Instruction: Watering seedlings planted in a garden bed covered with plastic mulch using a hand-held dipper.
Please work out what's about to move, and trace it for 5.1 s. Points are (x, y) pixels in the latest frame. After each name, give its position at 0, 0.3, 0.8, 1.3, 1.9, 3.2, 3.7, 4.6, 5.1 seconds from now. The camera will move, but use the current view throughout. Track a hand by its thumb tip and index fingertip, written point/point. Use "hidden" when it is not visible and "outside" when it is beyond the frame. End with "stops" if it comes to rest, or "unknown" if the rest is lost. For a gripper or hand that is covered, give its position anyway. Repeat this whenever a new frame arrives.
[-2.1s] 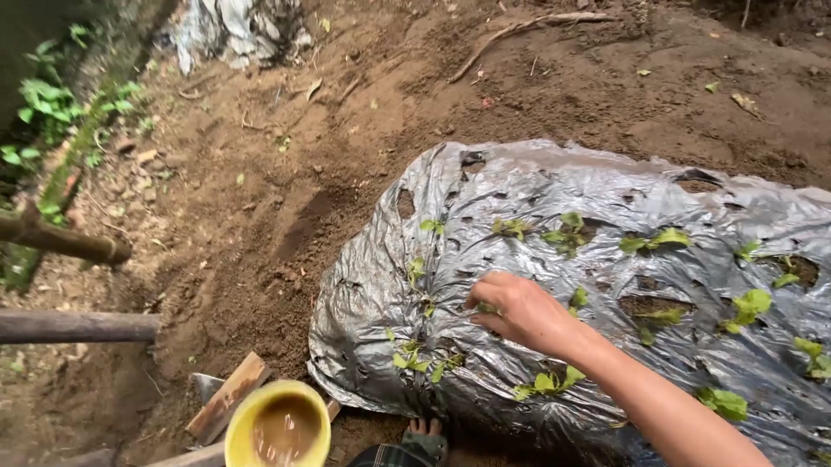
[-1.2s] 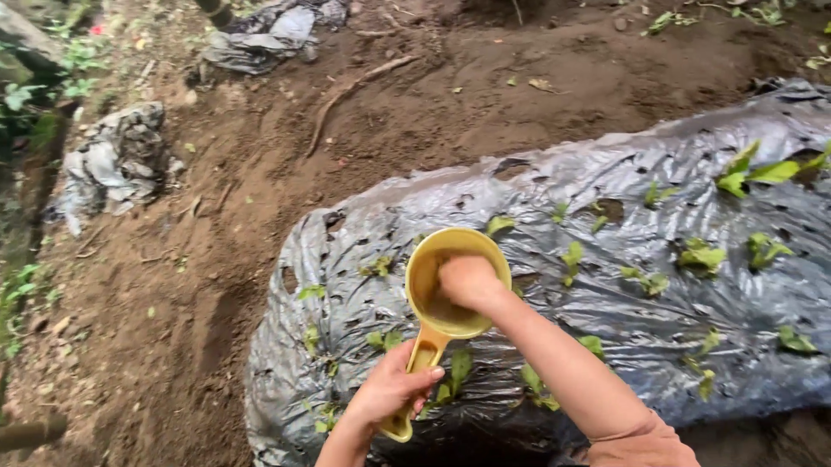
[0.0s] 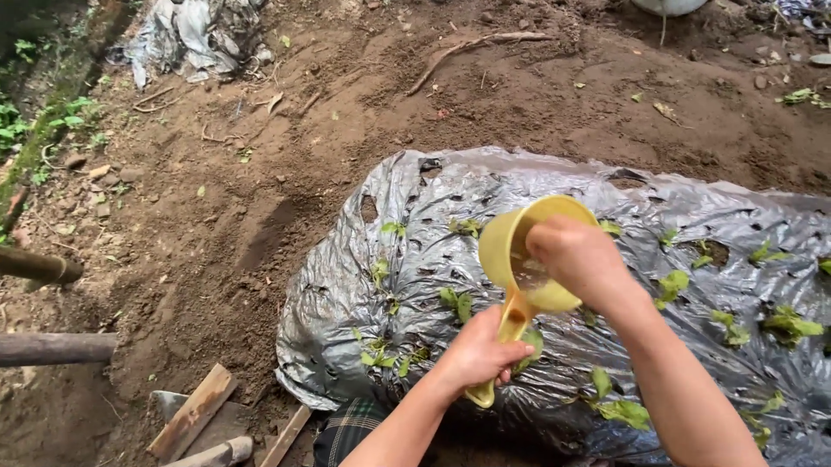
yellow plastic water dipper: (534, 266) (526, 255) (540, 271) (527, 260) (530, 262) (513, 240) (430, 193) (498, 231) (536, 260)
left hand: (531, 348)/(525, 323) (528, 334)/(522, 312) (528, 350)/(516, 335) (516, 335)/(509, 324) (523, 336)/(516, 319) (516, 319)/(512, 304) (445, 271)/(443, 267) (505, 312)/(500, 304) (555, 331)/(546, 329)
right hand: (536, 245)/(540, 253) (527, 243)/(515, 238) (525, 273)/(522, 277) (532, 255)/(531, 247) (754, 250)/(756, 242) (507, 228)/(502, 204) (556, 191)/(554, 185) (485, 239)/(488, 227) (445, 197)/(448, 185)

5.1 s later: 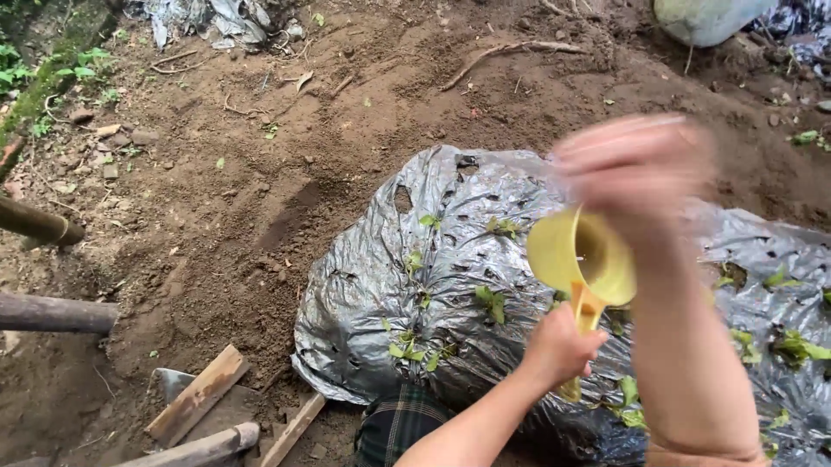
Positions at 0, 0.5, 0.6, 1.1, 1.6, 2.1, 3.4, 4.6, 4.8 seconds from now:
yellow plastic water dipper: (580, 265) (565, 261) (570, 257) (558, 222) (533, 204) (533, 218) (408, 172) (505, 205) (498, 197)
left hand: (597, 335)/(585, 332) (588, 332)/(580, 336) (586, 326)/(576, 319) (561, 308)/(550, 301) (540, 292)/(529, 287) (540, 302)/(530, 295) (436, 250)/(432, 247) (510, 284)/(505, 280) (503, 277)/(495, 274)
right hand: (534, 192)/(538, 180) (504, 201)/(500, 182) (544, 189)/(541, 175) (537, 242)/(538, 234) (647, 161)/(645, 147) (665, 214)/(671, 188) (519, 276)/(507, 247) (524, 175)/(524, 174) (606, 212)/(606, 214)

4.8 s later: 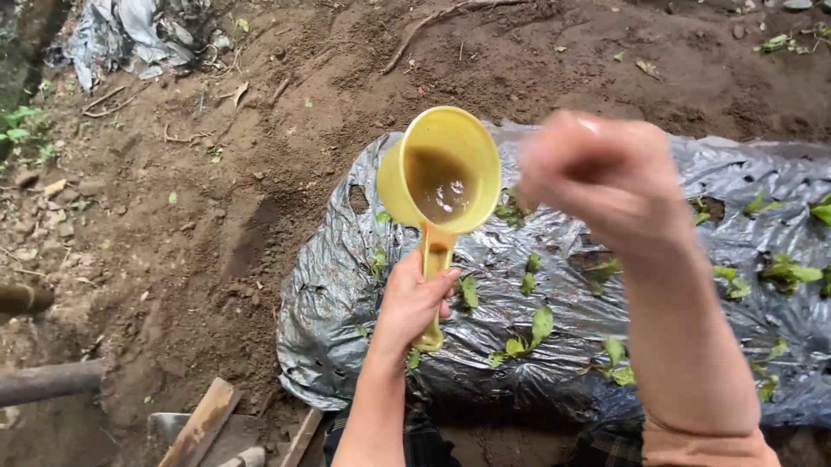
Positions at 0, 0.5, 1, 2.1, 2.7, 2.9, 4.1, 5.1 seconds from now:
yellow plastic water dipper: (439, 187) (434, 184) (483, 214) (505, 217) (525, 224) (515, 217) (517, 221) (456, 195)
left hand: (457, 270)/(450, 267) (450, 267)/(448, 258) (490, 298)/(483, 285) (505, 299)/(501, 284) (525, 309)/(519, 296) (515, 302)/(511, 290) (515, 310)/(507, 296) (470, 286)/(468, 274)
right hand: (527, 195)/(529, 196) (583, 296)/(560, 268) (473, 235)/(472, 225) (676, 215)/(682, 176) (519, 250)/(507, 210) (553, 209)/(538, 175) (508, 244)/(497, 213) (471, 185)/(470, 173)

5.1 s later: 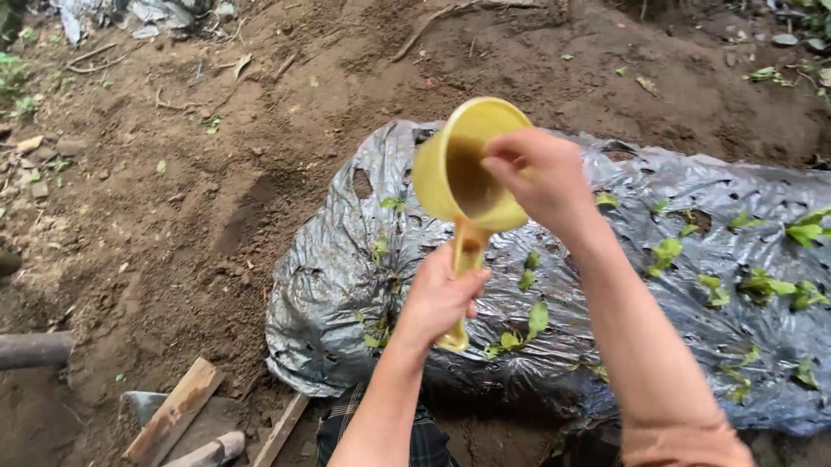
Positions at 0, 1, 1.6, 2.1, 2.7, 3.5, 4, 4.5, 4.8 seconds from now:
yellow plastic water dipper: (474, 182) (466, 175) (517, 198) (437, 164) (545, 236) (548, 229) (550, 248) (567, 271) (556, 261)
left hand: (483, 272)/(480, 261) (479, 264)/(473, 256) (515, 284)/(508, 269) (454, 250)/(450, 244) (526, 313)/(522, 302) (531, 306)/(526, 296) (532, 321)/(525, 309) (542, 342)/(534, 330) (534, 334)/(529, 317)
right hand: (489, 172)/(490, 161) (585, 244)/(563, 219) (522, 234)/(513, 203) (517, 302)/(494, 275) (520, 225)/(527, 241) (810, 211)/(804, 209) (618, 241)/(611, 225) (572, 277)/(563, 262) outside

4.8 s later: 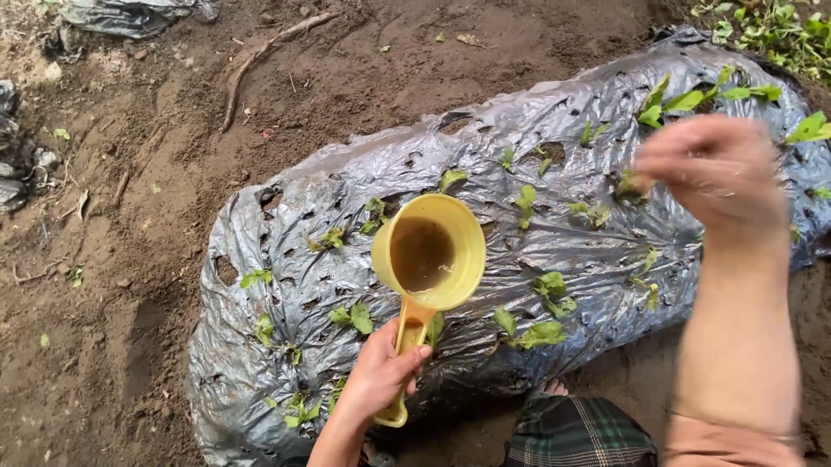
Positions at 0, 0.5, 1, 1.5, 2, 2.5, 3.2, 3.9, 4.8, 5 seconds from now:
yellow plastic water dipper: (427, 266) (438, 273) (441, 274) (429, 272) (439, 269) (406, 267) (436, 271) (433, 262) (483, 262) (491, 254)
left hand: (431, 348)/(428, 330) (438, 352)/(433, 341) (442, 356)/(432, 349) (431, 353)/(419, 350) (439, 352)/(431, 342) (415, 346)/(411, 336) (436, 351)/(429, 344) (434, 339)/(428, 329) (477, 351)/(470, 339) (483, 344)/(475, 335)
right hand: (655, 182)/(658, 182) (487, 245)/(478, 231) (454, 276)/(433, 258) (586, 261)/(575, 245) (430, 288)/(427, 278) (536, 314)/(539, 319) (438, 293)/(426, 277) (559, 218)/(554, 201) (472, 271)/(473, 262) (477, 257)/(474, 258)

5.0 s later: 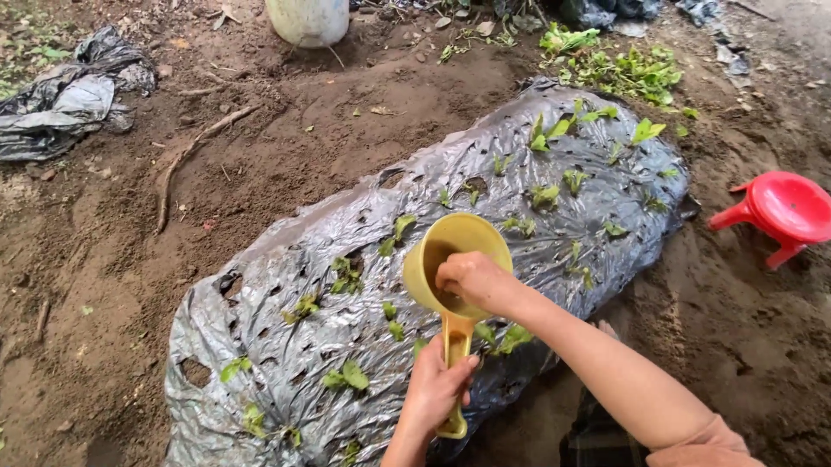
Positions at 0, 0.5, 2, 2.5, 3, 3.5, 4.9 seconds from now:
yellow plastic water dipper: (457, 278) (449, 268) (577, 168) (530, 199) (562, 195) (568, 187) (566, 193)
left hand: (474, 357)/(465, 352) (471, 339)/(461, 331) (595, 225)/(582, 225) (551, 255)/(537, 258) (583, 253)/(569, 250) stops
right hand: (445, 284)/(442, 286) (568, 141)/(571, 146) (644, 95)/(647, 93) (648, 90)/(644, 78) (553, 200)/(541, 190) (746, 42)/(751, 37) (589, 182)/(572, 180)

